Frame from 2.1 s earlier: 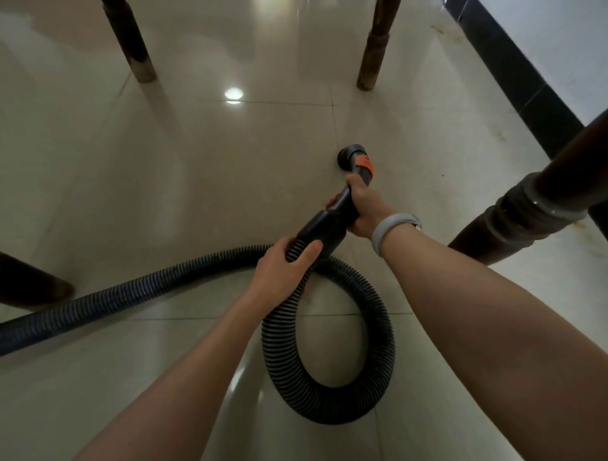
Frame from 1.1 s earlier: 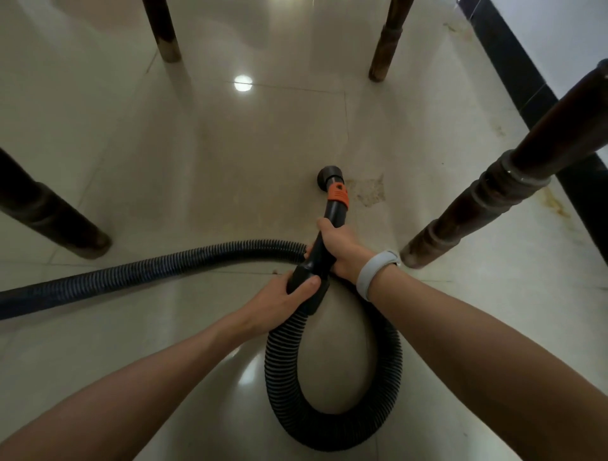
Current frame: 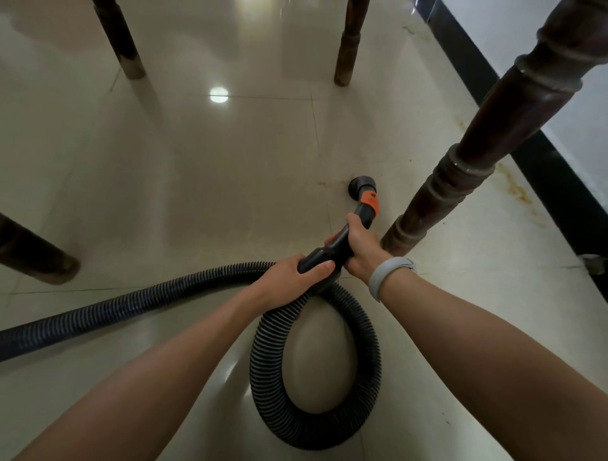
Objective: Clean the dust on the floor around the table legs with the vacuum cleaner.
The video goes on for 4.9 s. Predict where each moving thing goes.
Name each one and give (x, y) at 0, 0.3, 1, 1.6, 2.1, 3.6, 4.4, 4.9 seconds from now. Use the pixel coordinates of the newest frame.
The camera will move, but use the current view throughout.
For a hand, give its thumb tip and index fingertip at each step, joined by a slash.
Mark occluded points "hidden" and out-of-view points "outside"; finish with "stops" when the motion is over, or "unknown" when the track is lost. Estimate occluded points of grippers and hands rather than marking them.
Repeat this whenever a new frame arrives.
black vacuum hose with handle and brush nozzle: (327, 259) (336, 242) (330, 276) (334, 248) (313, 343) (298, 406) (316, 364) (283, 325)
left hand: (332, 261)/(320, 268) (344, 238)/(331, 248) (335, 289)/(324, 292) (334, 244)/(326, 257) (299, 325)/(290, 323) (231, 318)/(227, 279) (288, 325)/(287, 332) (299, 352)/(291, 343)
right hand: (343, 217)/(340, 233) (349, 197)/(348, 215) (330, 233)/(330, 245) (350, 204)/(344, 221) (298, 276)/(309, 283) (284, 317)/(292, 325) (322, 292)/(325, 304) (314, 276)/(312, 291)

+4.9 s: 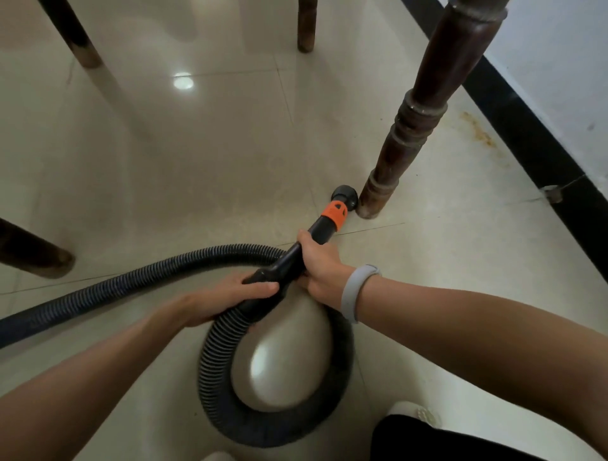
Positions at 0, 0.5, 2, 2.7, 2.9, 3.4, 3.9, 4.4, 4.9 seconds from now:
black vacuum hose with handle and brush nozzle: (275, 276) (240, 279) (308, 330) (382, 304) (395, 290) (436, 223) (432, 178) (421, 164) (408, 194)
left hand: (291, 291)/(284, 290) (262, 288)/(251, 285) (344, 342)/(329, 339) (426, 302)/(396, 308) (436, 285)/(411, 292) (471, 219)/(446, 220) (464, 183)/(431, 182) (455, 167)/(425, 172) (433, 203)/(416, 210)
right hand: (298, 232)/(299, 245) (289, 226)/(288, 238) (364, 281)/(365, 294) (418, 247)/(419, 259) (421, 231)/(420, 236) (442, 171)/(438, 180) (424, 149)/(423, 157) (411, 134)/(407, 143) (390, 151)/(393, 158)

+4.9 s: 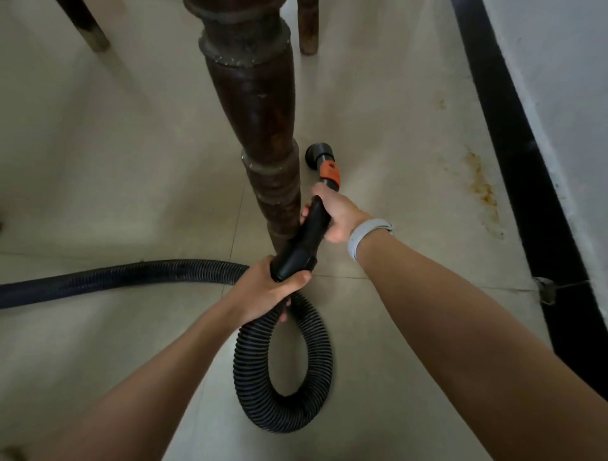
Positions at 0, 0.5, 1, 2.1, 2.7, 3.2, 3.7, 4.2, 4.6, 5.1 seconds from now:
black vacuum hose with handle and brush nozzle: (299, 252) (336, 268) (279, 321) outside outside outside outside outside outside outside
left hand: (309, 274)/(294, 275) (346, 299)/(331, 295) (266, 364)/(267, 345) outside outside outside outside outside outside outside
right hand: (303, 193)/(307, 201) (345, 211)/(348, 221) (314, 259)/(316, 270) outside outside outside outside outside outside outside

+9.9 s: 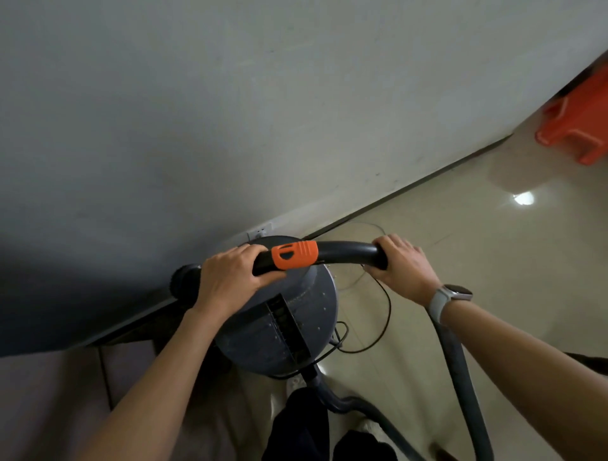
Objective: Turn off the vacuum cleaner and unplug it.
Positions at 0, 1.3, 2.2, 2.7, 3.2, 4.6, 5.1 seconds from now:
black vacuum hose with handle and brush nozzle: (366, 254) (228, 332) (224, 418) (234, 410) (234, 430) (467, 366) (413, 309)
left hand: (285, 271)/(265, 253) (294, 322)/(273, 316) (239, 420)/(219, 404) (181, 374)/(183, 379) (173, 404)/(183, 409) (454, 405)/(454, 405) (357, 371)/(352, 379)
right hand: (364, 266)/(368, 245) (272, 248)/(238, 229) (289, 252)/(288, 231) (186, 237)/(161, 220) (245, 429)/(229, 408) (517, 388)/(499, 372) (433, 303)/(420, 296)

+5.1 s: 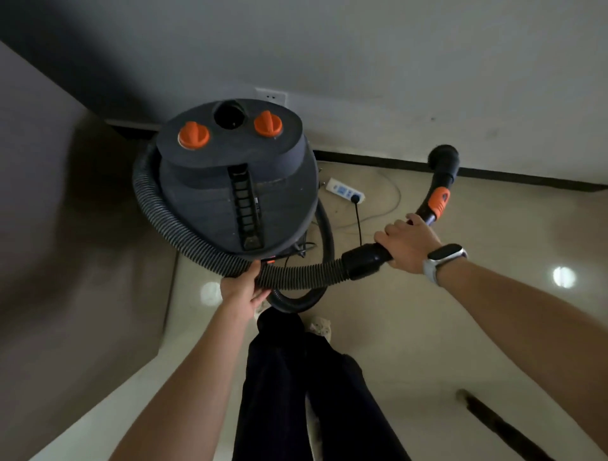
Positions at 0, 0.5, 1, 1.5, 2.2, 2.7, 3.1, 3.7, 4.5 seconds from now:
black vacuum hose with handle and brush nozzle: (366, 259) (348, 227) (339, 215) stops
black power plug with cord: (355, 199) (355, 199) (355, 199) (355, 199) (355, 199) (355, 199) (355, 199) (355, 199) (356, 211)
left hand: (262, 263)/(254, 269) (258, 259)/(257, 266) (266, 250)/(259, 266) (274, 276)/(266, 257) (282, 272)/(266, 241) (334, 225)/(314, 212) (438, 195)/(419, 195) (364, 207)/(355, 203) (354, 211)/(354, 218)
right hand: (385, 254)/(377, 240) (366, 210)/(354, 196) (320, 254)/(308, 239) (311, 266)/(284, 241) (307, 261)/(294, 236) (384, 207)/(374, 189) (470, 170)/(453, 158) (372, 199)/(361, 189) (355, 214)/(345, 202)

